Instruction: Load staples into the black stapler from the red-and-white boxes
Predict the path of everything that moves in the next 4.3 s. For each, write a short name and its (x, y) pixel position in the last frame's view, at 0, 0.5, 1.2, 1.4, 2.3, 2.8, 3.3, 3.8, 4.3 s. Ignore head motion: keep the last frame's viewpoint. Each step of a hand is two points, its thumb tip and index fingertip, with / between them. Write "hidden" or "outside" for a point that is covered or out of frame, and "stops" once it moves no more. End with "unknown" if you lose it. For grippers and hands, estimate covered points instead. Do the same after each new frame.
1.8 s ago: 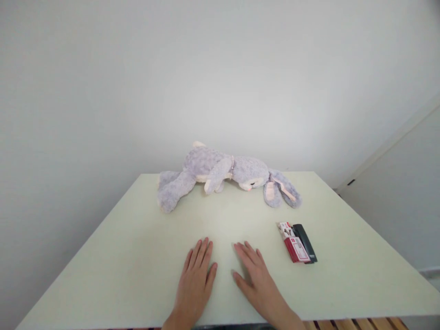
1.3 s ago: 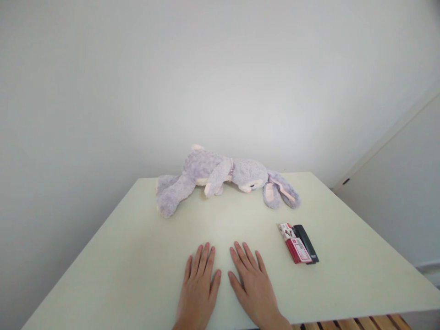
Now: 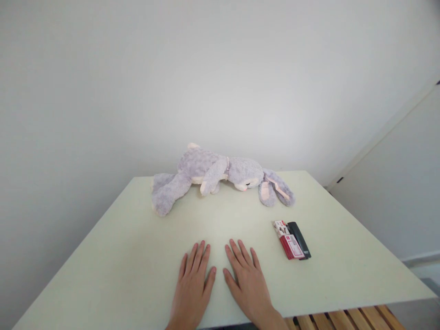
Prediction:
black stapler: (300, 240) (300, 240) (300, 240) (300, 240) (228, 260) (239, 262) (241, 262) (240, 264) (235, 258)
small white box with a black picture: (280, 228) (280, 228) (280, 228) (280, 228) (218, 246) (199, 247) stops
red-bordered white staple box: (293, 246) (293, 246) (293, 246) (293, 246) (219, 269) (192, 272) (170, 275) stops
red-and-white staple box with sliding tray: hidden hidden hidden hidden hidden (201, 280) (201, 280) (199, 278) (218, 269)

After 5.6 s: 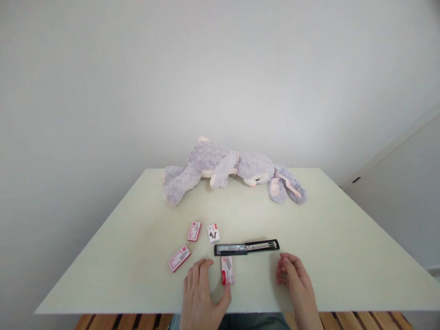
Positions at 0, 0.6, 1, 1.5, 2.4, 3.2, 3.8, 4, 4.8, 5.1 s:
black stapler: (246, 247) (246, 247) (246, 247) (247, 248) (247, 247) (247, 246) (232, 247) (238, 243) (228, 240) (222, 253)
red-and-white staple box with sliding tray: (227, 270) (236, 275) (237, 274) (234, 273) (231, 272) (240, 270) (240, 270) (223, 275) (203, 259) (209, 256)
left hand: (223, 284)/(217, 261) (229, 288)/(239, 271) (229, 287)/(235, 270) (226, 284)/(222, 256) (225, 281)/(223, 270) (235, 274)/(232, 254) (242, 286)/(243, 265) (222, 281)/(227, 267) (206, 258)/(203, 239) (212, 253)/(208, 234)
right hand: (281, 258)/(277, 256) (244, 268)/(245, 275) (245, 268)/(248, 278) (240, 258)/(239, 251) (239, 279)/(232, 280) (265, 250)/(263, 240) (235, 252)/(235, 251) (240, 249)/(242, 247) (226, 238)/(231, 237) (222, 251)/(223, 249)

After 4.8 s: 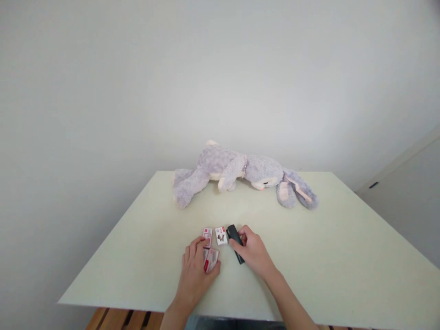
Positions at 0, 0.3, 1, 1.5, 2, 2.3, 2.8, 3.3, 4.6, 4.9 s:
black stapler: (236, 243) (230, 255) (179, 250) (180, 249) (180, 249) (180, 249) (180, 249) (180, 249) (199, 239) (239, 241)
small white box with a black picture: (221, 236) (218, 238) (173, 235) stops
red-bordered white staple box: (207, 237) (209, 234) (166, 232) stops
red-and-white staple box with sliding tray: (211, 260) (218, 257) (168, 253) stops
left hand: (214, 259)/(211, 241) (220, 255)/(217, 236) (170, 249)/(173, 232) (231, 258)/(232, 237) stops
right hand: (234, 241)/(239, 240) (230, 253)/(231, 252) (180, 251)/(180, 246) (252, 258)/(251, 237) (250, 260)/(248, 237) stops

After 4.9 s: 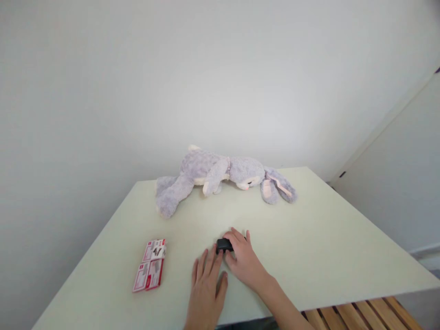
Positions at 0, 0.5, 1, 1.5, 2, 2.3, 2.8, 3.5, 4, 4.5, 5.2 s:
black stapler: (228, 245) (236, 241) stops
red-and-white staple box with sliding tray: (154, 274) (154, 274) (154, 273) (237, 269) (240, 265) (242, 265) (229, 269) (246, 265) (244, 271) (244, 274) (241, 278)
silver strip of staples: hidden hidden hidden hidden hidden hidden hidden (241, 251) (241, 251) (240, 255) (244, 271)
left hand: (220, 275)/(222, 253) (217, 271)/(220, 249) (170, 281)/(165, 263) (232, 278)/(238, 262) (231, 275)/(233, 256) (228, 276)/(230, 256) (230, 277)/(231, 256) (228, 265)/(231, 260) (227, 267)/(228, 261) (226, 270)/(227, 261) (245, 284)/(248, 273)
right hand: (230, 253)/(221, 241) (251, 229)/(244, 226) (276, 259)/(270, 256) (246, 263)/(247, 272) (245, 259)/(248, 270) (252, 259)/(251, 258) (239, 264)/(238, 269) (257, 270)/(251, 262) (250, 272)/(244, 259) (246, 258)/(244, 259) (244, 273)/(246, 278)

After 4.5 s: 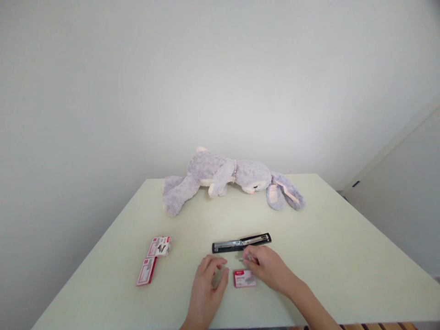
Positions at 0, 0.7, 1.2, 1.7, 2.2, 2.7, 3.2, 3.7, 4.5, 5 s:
black stapler: (241, 243) (241, 243) (241, 243) (242, 244) (250, 254) (251, 252) (251, 252) (237, 253) (246, 253) (238, 257)
red-and-white staple box with sliding tray: (245, 279) (242, 282) (242, 278) (241, 275) (241, 275) (241, 275) (241, 275) (241, 275) (224, 264) (229, 266)
silver strip of staples: (242, 258) (246, 276) (248, 272) (246, 265) (237, 254) hidden hidden hidden hidden hidden
left hand: (228, 273)/(229, 264) (246, 289)/(249, 278) (247, 287)/(246, 271) (222, 254)/(222, 243) (231, 264)/(232, 254) (231, 264)/(231, 255) (231, 264)/(231, 254) (231, 264)/(231, 254) (218, 280)/(227, 247) (170, 264)/(158, 253)
right hand: (248, 263)/(246, 263) (246, 277)/(247, 282) (248, 277)/(247, 276) (248, 269)/(243, 266) (242, 258)/(237, 256) (245, 267)/(240, 265) (253, 268)/(251, 272) (243, 259)/(245, 255) (244, 254)/(243, 244) (237, 258)/(237, 245)

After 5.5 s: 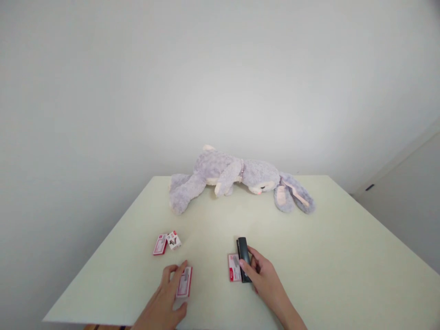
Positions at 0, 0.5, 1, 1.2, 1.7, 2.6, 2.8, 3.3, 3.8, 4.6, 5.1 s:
black stapler: (244, 258) (247, 264) (246, 263) (246, 264) (247, 264) (247, 264) (246, 264) (280, 259) (315, 250) stops
small white box with a black picture: (174, 240) (174, 240) (174, 240) (174, 240) (174, 240) (208, 240) (230, 248) (266, 243) (294, 236) stops
red-bordered white staple box: (184, 281) (238, 275) (239, 274) (239, 274) (239, 274) hidden hidden hidden hidden hidden hidden
red-bordered white staple box: (160, 244) (160, 244) (165, 246) (159, 251) (228, 276) (237, 272) (236, 273) (272, 265) (308, 257) stops
left hand: (183, 298)/(188, 263) (237, 284)/(246, 264) (177, 243)/(180, 231) (158, 260)/(161, 240) (224, 287)/(233, 261) (206, 240)/(205, 242) (227, 251)/(229, 252) (265, 261)/(270, 251) (269, 252)/(269, 241) (225, 270)/(227, 248) (224, 270)/(226, 248)
right hand: (243, 260)/(243, 248) (244, 265)/(243, 254) (245, 265)/(244, 253) (245, 265)/(243, 253) (245, 266)/(243, 256) (247, 293)/(247, 252) (246, 291)/(244, 253) (278, 281)/(272, 262) (326, 270)/(327, 238) (243, 273)/(241, 248) (242, 272)/(241, 248)

